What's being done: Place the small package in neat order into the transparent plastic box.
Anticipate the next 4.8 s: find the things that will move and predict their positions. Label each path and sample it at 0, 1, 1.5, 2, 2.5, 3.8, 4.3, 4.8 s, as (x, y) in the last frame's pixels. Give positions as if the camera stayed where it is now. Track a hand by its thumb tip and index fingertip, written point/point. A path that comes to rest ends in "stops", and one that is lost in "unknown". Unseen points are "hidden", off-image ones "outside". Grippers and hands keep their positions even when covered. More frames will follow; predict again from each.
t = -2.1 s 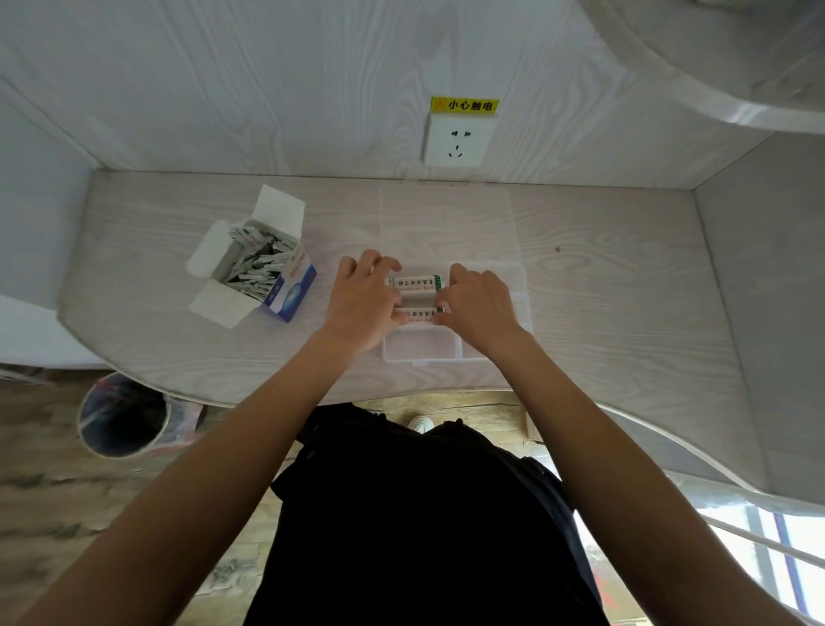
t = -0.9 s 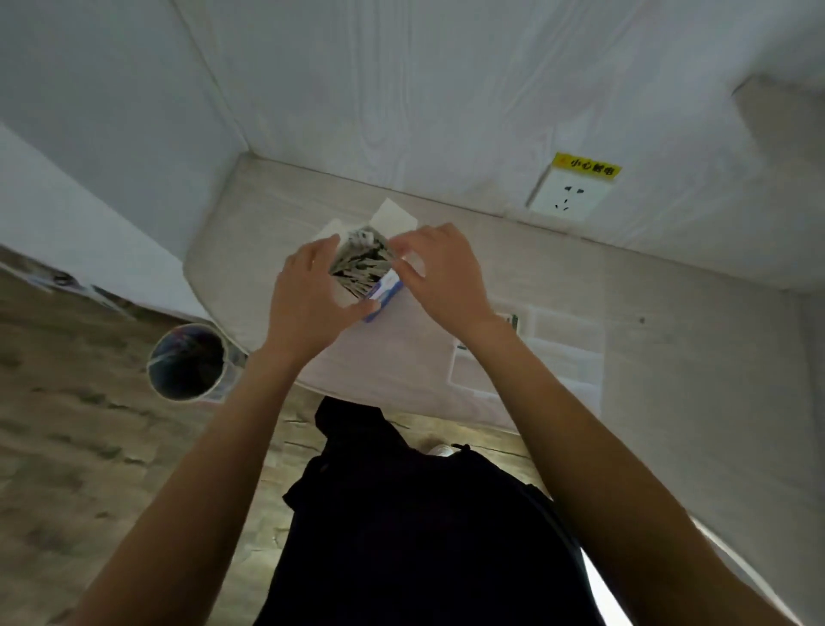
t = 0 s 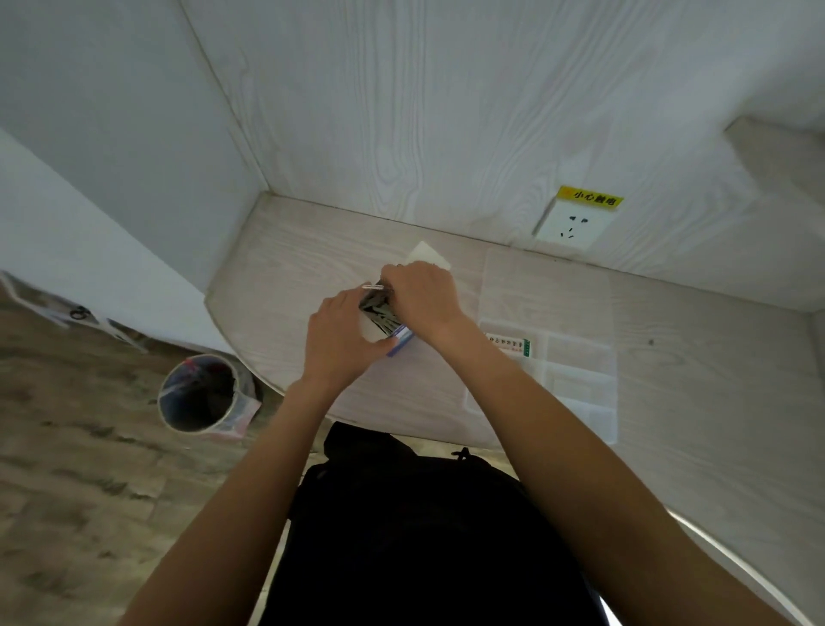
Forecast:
bunch of wrapped bandages: hidden (461, 263) (507, 326) (517, 364) (473, 343) (460, 360) (478, 365) (476, 366)
white and green wrapped bandage: hidden hidden hidden (568, 355) (554, 382) (490, 404) (511, 409) (511, 409)
left hand: (396, 336)/(372, 286) (419, 337)/(379, 274) (507, 349)/(517, 333) (512, 374)/(527, 366) (476, 350)/(479, 339) (455, 364)/(461, 358) (484, 384)/(488, 368) (480, 372)/(490, 366)
right hand: (395, 278)/(391, 275) (478, 260)/(479, 261) (513, 331)/(512, 327) (563, 350)/(556, 350) (563, 373)/(566, 373) (521, 392)/(499, 389) (494, 375)/(504, 363) (499, 378)/(507, 353)

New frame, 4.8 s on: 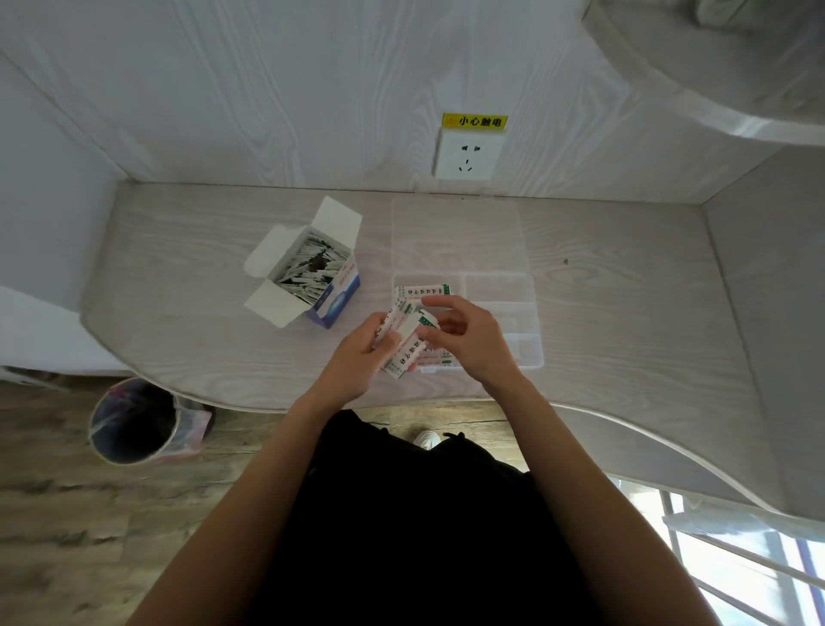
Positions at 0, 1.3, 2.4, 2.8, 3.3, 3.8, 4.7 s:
bunch of wrapped bandages: (392, 323) (374, 320) (397, 320) (419, 347) (425, 354) stops
white and green wrapped bandage: (410, 347) (413, 357) (423, 359) (423, 359) hidden hidden hidden
left hand: (397, 328)/(406, 320) (367, 321)/(377, 317) (399, 318)/(402, 324) (418, 342)/(416, 336) (415, 368)/(412, 350) (425, 355)/(420, 337) (407, 367)/(399, 347)
right hand: (416, 330)/(421, 303) (449, 333)/(442, 354) (455, 340)/(457, 341) (456, 362)/(446, 361) (454, 348)/(454, 347) (445, 339)/(434, 333) (470, 365)/(469, 368)

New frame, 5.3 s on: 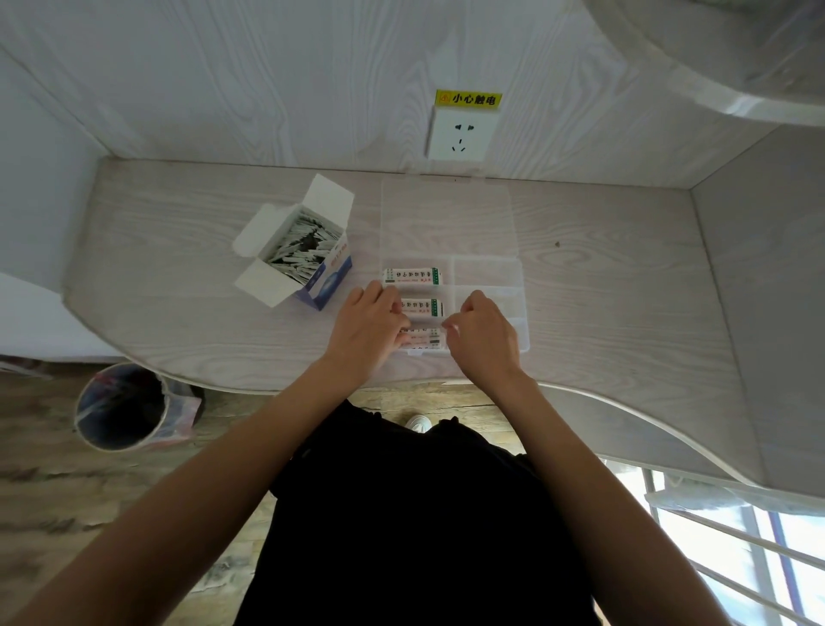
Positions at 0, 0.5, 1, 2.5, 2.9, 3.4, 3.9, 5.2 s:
open blue and white cardboard box: (304, 252) (304, 252) (297, 266) (299, 230) stops
bunch of wrapped bandages: hidden hidden hidden (408, 256) (416, 279) (403, 302) (400, 295) (360, 297)
white and green wrapped bandage: hidden hidden hidden hidden (443, 295) (437, 317) (421, 333) (402, 338)
left hand: (402, 348)/(396, 335) (313, 269)/(269, 221) (321, 276)/(288, 238) (399, 271)/(410, 267) (413, 287)/(424, 294) (408, 312)/(412, 308) (404, 304)/(406, 302) (357, 300)/(358, 300)
right hand: (455, 319)/(445, 317) (338, 235)/(334, 232) (292, 229)/(292, 235) (418, 249)/(426, 240) (461, 302)/(465, 291) (439, 318)/(449, 309) (452, 316)/(450, 315) (416, 324)/(414, 317)

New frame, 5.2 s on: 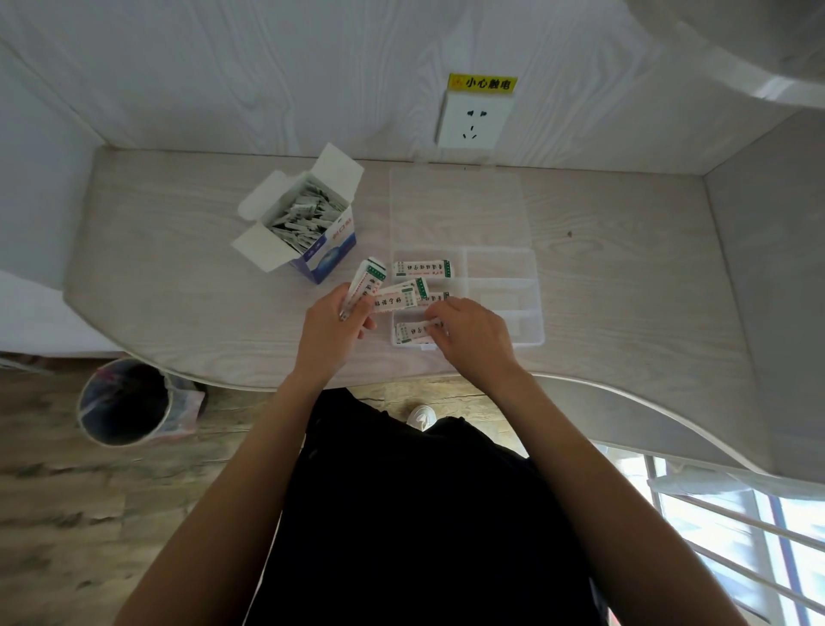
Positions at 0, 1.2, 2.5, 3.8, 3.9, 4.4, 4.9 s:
bunch of wrapped bandages: (373, 290) (401, 296) (435, 330) (432, 336) (433, 337) (437, 334) (429, 335)
left hand: (369, 293)/(370, 294) (395, 297)/(397, 304) (442, 328)/(431, 316) (414, 337)/(406, 324) (415, 338)/(407, 323) (424, 344)/(420, 329) (331, 260)/(267, 201)
right hand: (430, 317)/(427, 310) (443, 315)/(439, 315) (454, 322)/(457, 324) (460, 332)/(469, 335) (464, 335)/(469, 341) (465, 317)/(465, 321) (341, 202)/(336, 200)

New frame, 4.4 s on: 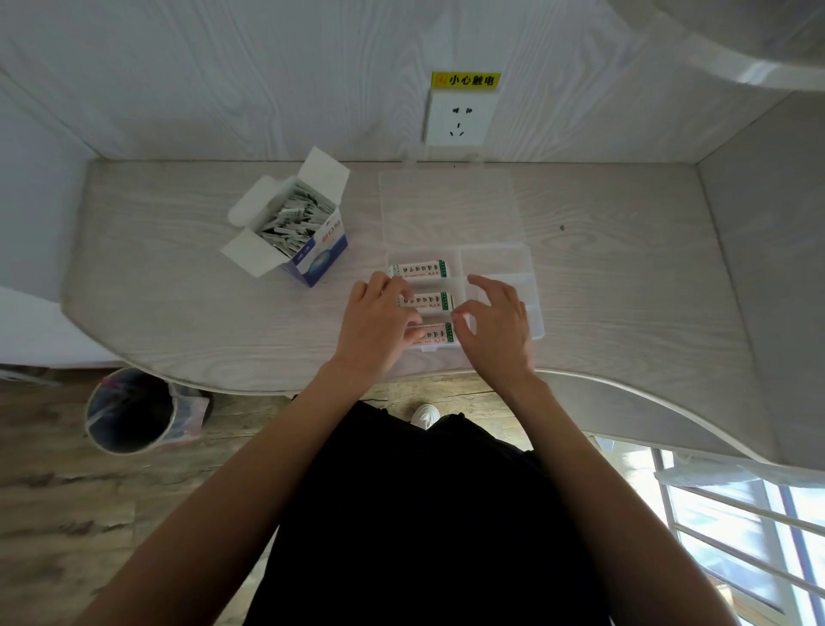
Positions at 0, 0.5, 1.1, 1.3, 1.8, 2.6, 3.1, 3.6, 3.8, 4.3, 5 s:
open blue and white cardboard box: (298, 226) (298, 226) (290, 241) (288, 238) (284, 229) (298, 217) stops
bunch of wrapped bandages: hidden hidden hidden hidden hidden (294, 185) (291, 168) (367, 234) (396, 285) (380, 303) (399, 306)
white and green wrapped bandage: hidden hidden hidden hidden hidden (341, 157) (347, 140) (465, 218) (513, 270) (525, 306) (510, 331)
left hand: (418, 344)/(413, 328) (320, 263)/(254, 207) (293, 256)/(251, 212) (292, 253)/(252, 209) (291, 251)/(255, 213) (305, 198)/(260, 131) (298, 160)/(302, 152) (377, 236)/(374, 224) (405, 287)/(399, 280) (388, 302)/(378, 293) (405, 308)/(395, 297)
right hand: (458, 314)/(458, 319) (326, 205)/(322, 203) (283, 196)/(284, 202) (283, 202)/(291, 201) (278, 182)/(286, 194) (319, 157)/(318, 158) (337, 146)/(339, 129) (456, 221)/(453, 219) (504, 270)/(504, 264) (527, 301)/(524, 296) (532, 333)/(518, 326)

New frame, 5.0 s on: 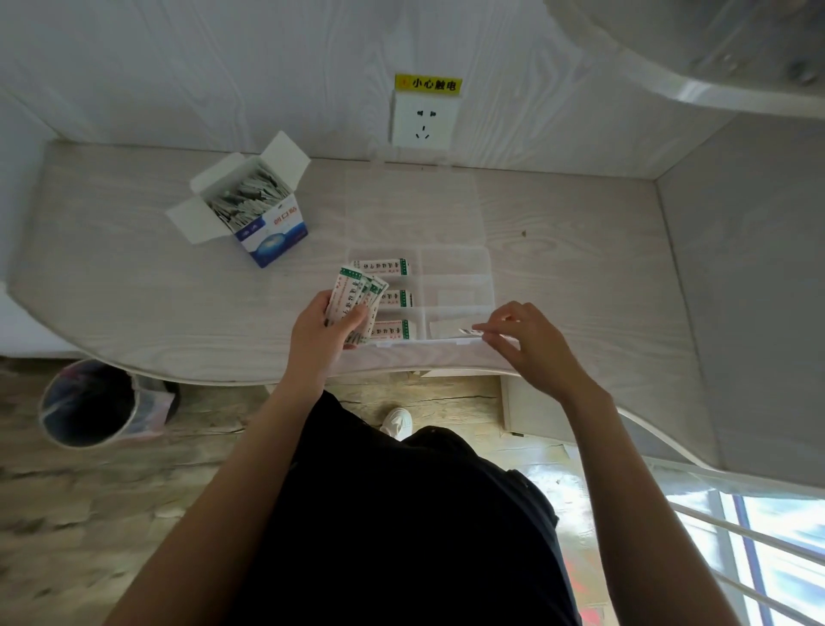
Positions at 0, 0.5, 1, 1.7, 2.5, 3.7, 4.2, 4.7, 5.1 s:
bunch of wrapped bandages: (355, 301) (356, 299) (363, 308) (378, 310) (409, 317) (383, 280) (378, 282) (374, 292) (372, 297)
white and green wrapped bandage: (464, 330) (455, 329) (450, 324) (443, 330) hidden (447, 330) hidden hidden hidden
white and green wrapped bandage: hidden hidden hidden hidden (437, 322) (465, 311) (454, 324) (444, 328) (437, 331)
left hand: (360, 302)/(352, 292) (362, 301)/(354, 291) (369, 306)/(361, 298) (385, 310)/(377, 300) (417, 319)/(416, 311) (393, 289)/(386, 282) (388, 290)/(382, 284) (384, 302)/(378, 291) (384, 306)/(377, 297)
right hand: (486, 333)/(474, 325) (459, 309)/(450, 311) (471, 316)/(467, 318) (450, 314)/(448, 318) (439, 331)/(438, 292) (476, 303)/(477, 297) (455, 311)/(461, 315) (483, 347)/(472, 334) (478, 352)/(465, 339)

